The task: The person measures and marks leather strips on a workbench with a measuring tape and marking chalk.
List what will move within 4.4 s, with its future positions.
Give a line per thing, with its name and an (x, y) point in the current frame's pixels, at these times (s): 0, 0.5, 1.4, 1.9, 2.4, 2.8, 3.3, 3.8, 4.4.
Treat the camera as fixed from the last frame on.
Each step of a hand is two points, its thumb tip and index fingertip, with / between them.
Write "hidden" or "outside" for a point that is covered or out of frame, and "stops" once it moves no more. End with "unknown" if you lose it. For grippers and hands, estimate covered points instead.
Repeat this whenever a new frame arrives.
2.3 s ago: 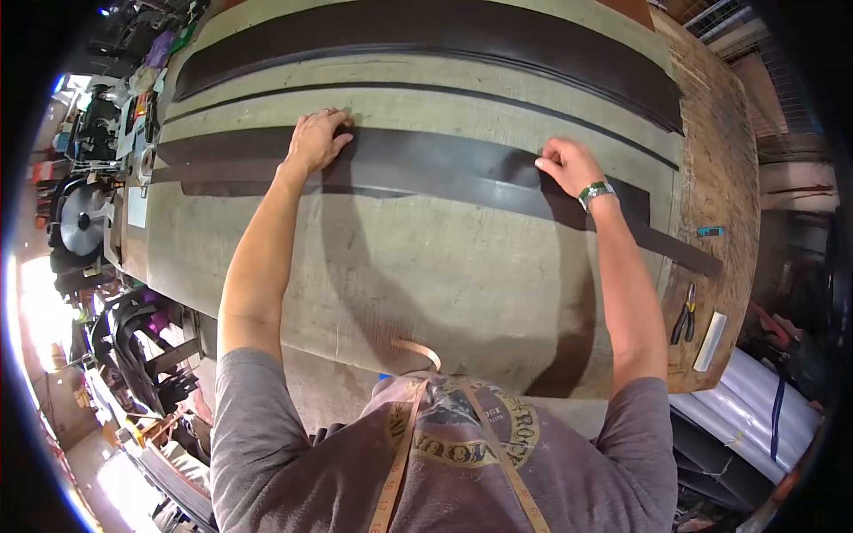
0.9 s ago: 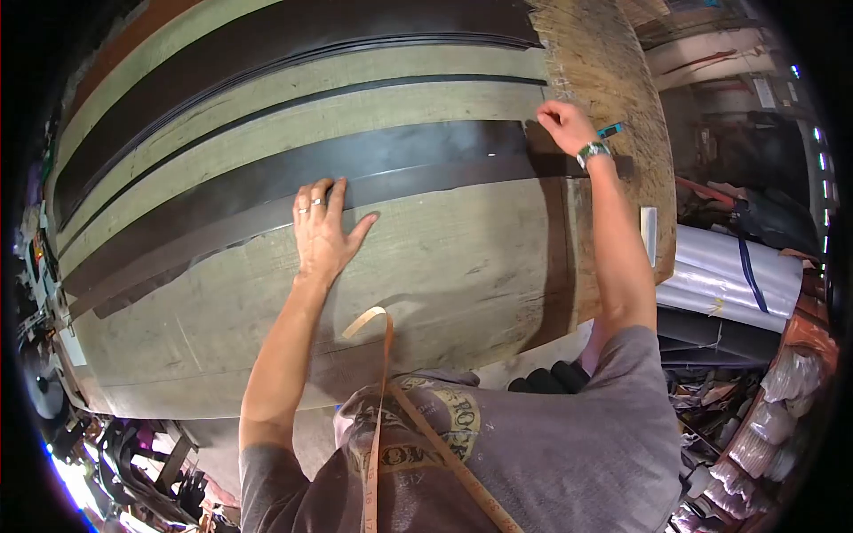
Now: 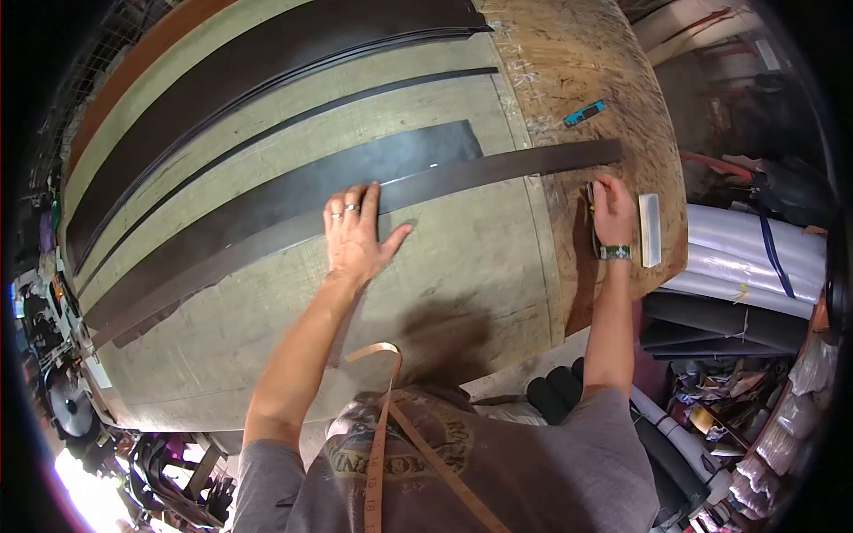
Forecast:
teal utility knife: (584, 113) (578, 116) (524, 247) (539, 240) (288, 284) (183, 324) (104, 308) (86, 321) (87, 323)
left hand: (407, 226)/(376, 183) (439, 209)/(398, 158) (274, 256)/(239, 233) (154, 320)/(138, 325) (112, 345)/(114, 348) (112, 344)/(115, 349) (108, 342)/(98, 344) (115, 336)/(104, 342) (117, 336)/(105, 342)
right hand: (597, 182)/(597, 175) (597, 122)/(584, 103) (515, 228)/(509, 239) (511, 228)/(501, 229) (266, 267)/(290, 255) (176, 310)/(197, 295) (102, 309)/(118, 297) (86, 342)/(92, 330) (93, 341)/(94, 335)

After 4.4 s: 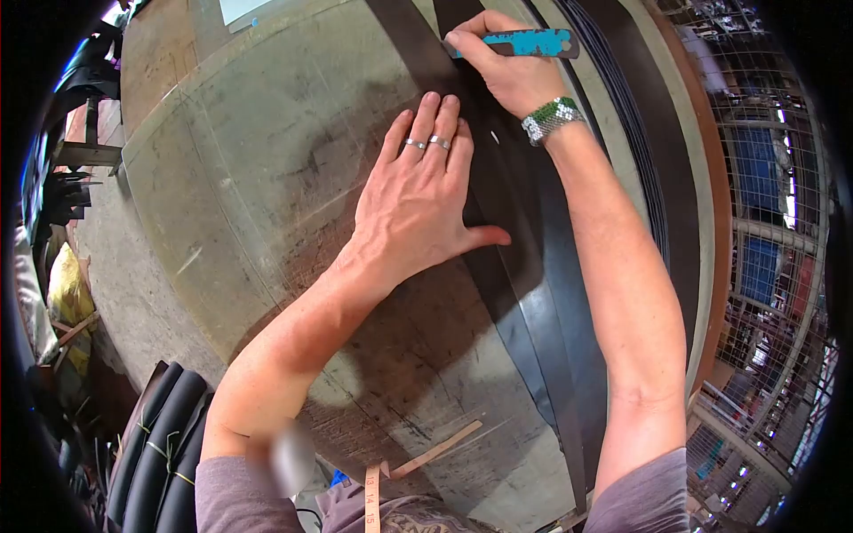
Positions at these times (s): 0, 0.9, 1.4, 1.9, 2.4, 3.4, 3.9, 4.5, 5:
teal utility knife: (517, 44) (601, 241) (588, 294) (601, 409) (596, 420) (609, 484) (610, 499) (590, 498) (590, 498)
wide dark brown leather strip: (553, 227) (553, 227) (553, 227) (553, 227) (553, 227) (553, 227) (553, 227) (553, 227) (602, 420)
left hand: (502, 232)/(462, 123) (510, 257)/(488, 164) (552, 381)/(545, 330) (558, 427)/(559, 405) (569, 465)/(572, 452) unknown
right hand: (454, 37)/(458, 40) (546, 245)/(549, 233) (570, 305)/(568, 296) (586, 419)/(588, 410) (587, 428)/(588, 423) unknown

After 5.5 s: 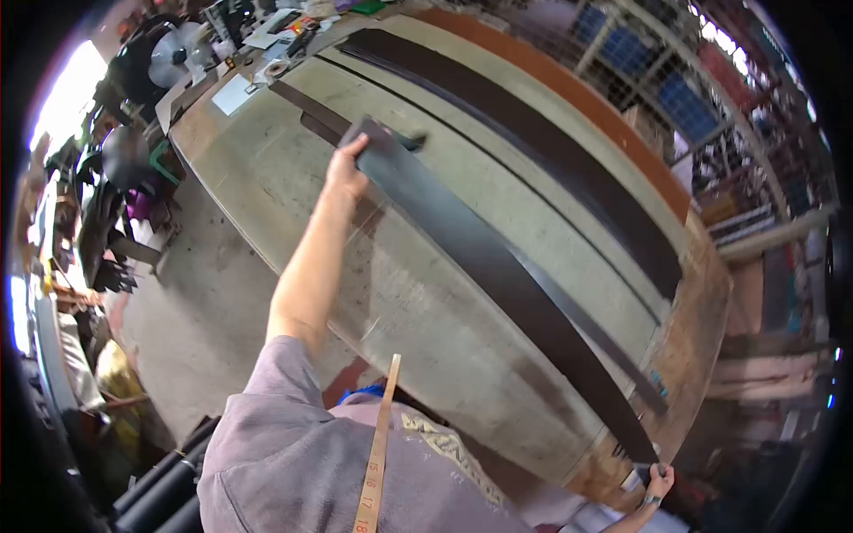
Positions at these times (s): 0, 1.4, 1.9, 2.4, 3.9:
wide dark brown leather strip: (467, 240) (414, 264) (389, 211) (531, 106) (386, 63)
left hand: (365, 135)/(377, 126) (255, 116)/(260, 120) (232, 23)/(233, 22) (336, 12)/(337, 15) (348, 179)/(347, 150)
right hand: (653, 466)/(659, 466) (531, 360)/(526, 372) (501, 294)/(486, 279) (714, 290)/(716, 294) (443, 209)/(464, 195)

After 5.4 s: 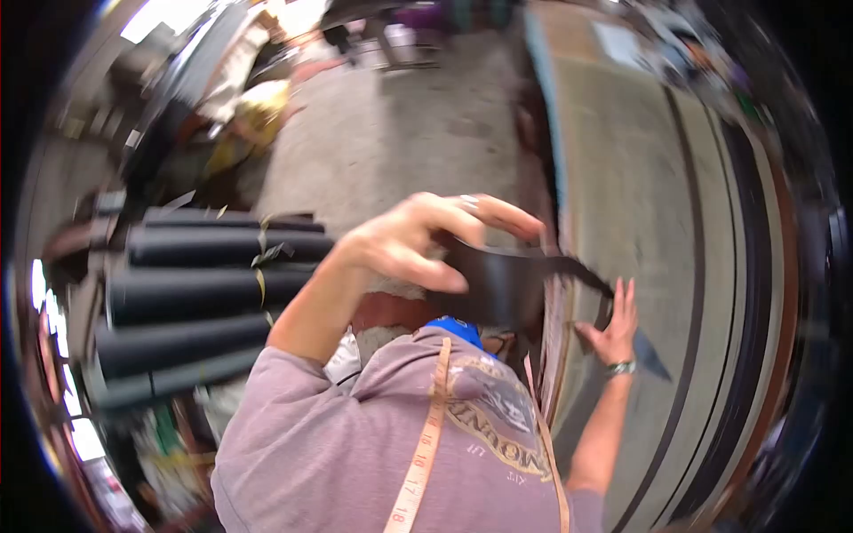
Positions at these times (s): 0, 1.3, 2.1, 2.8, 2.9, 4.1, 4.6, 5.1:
narrow dark leather offcut: (533, 273) (335, 144) outside hidden hidden hidden hidden hidden
left hand: (461, 290)/(465, 264) (260, 201)/(258, 209) (282, 1)/(280, 4) outside outside outside outside outside
right hand: (587, 322)/(622, 283) (416, 28)/(414, 32) outside outside unknown

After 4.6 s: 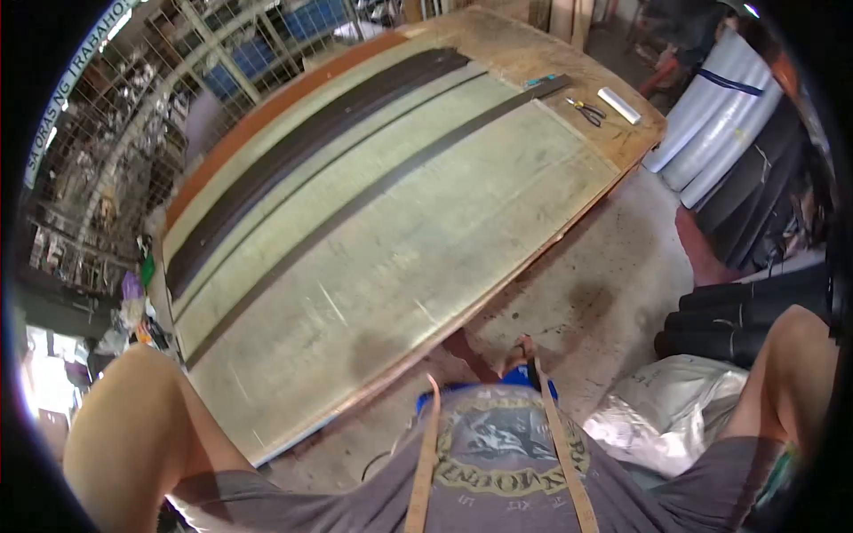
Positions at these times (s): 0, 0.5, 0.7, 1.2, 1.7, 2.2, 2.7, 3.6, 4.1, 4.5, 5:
wide dark brown leather strip: (293, 140) (293, 140) (293, 140) (293, 140) (378, 81) (389, 28) (388, 53) (385, 52) (384, 50) (386, 51) (391, 35)
bunch of dark leather strips: (293, 144) (293, 144) (293, 144) (293, 144) (293, 144) (410, 54) (389, 57) (381, 59) (380, 57) (380, 62) (392, 34)
left hand: outside/(602, 475) (646, 93)/(641, 59) (600, 28)/(598, 7) (465, 97)/(456, 98) (460, 83)/(454, 82) (397, 25)/(398, 38) (395, 45)/(394, 65) (391, 50)/(384, 64) (392, 48)/(387, 64) (393, 48)/(388, 64) (410, 30)/(399, 44)

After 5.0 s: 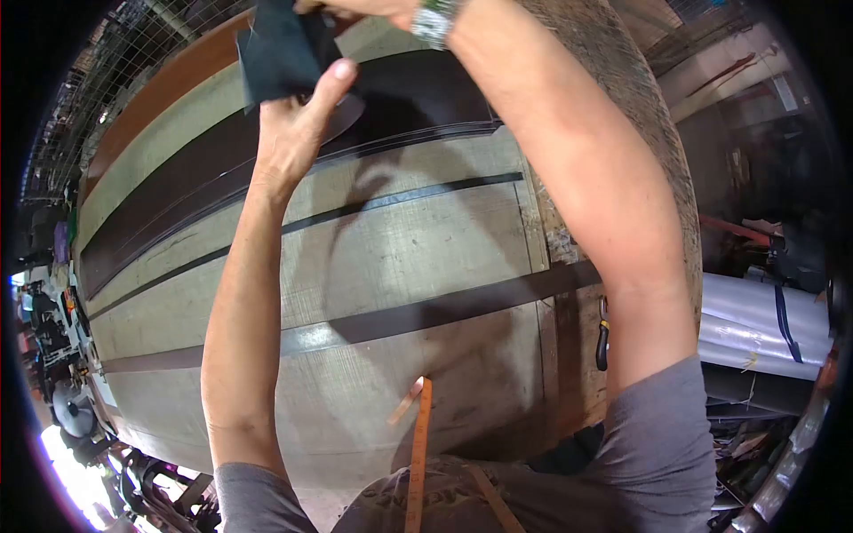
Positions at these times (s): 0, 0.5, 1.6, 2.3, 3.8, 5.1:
wide dark brown leather strip: (287, 56) (192, 184) (233, 218) stops
bunch of dark leather strips: (287, 56) (193, 184) (232, 219) (230, 225) (245, 209) (232, 215)
left hand: (337, 58)/(321, 72) (150, 264)/(145, 251) (208, 311)/(206, 311) (211, 312)/(207, 309) (227, 318)/(221, 311) (217, 325)/(210, 318)
right hand: (304, 1)/(314, 7) (460, 61)/(469, 62) (334, 11)/outside (87, 151)/(88, 152) (199, 355)/(194, 339) (209, 354)/(203, 337)

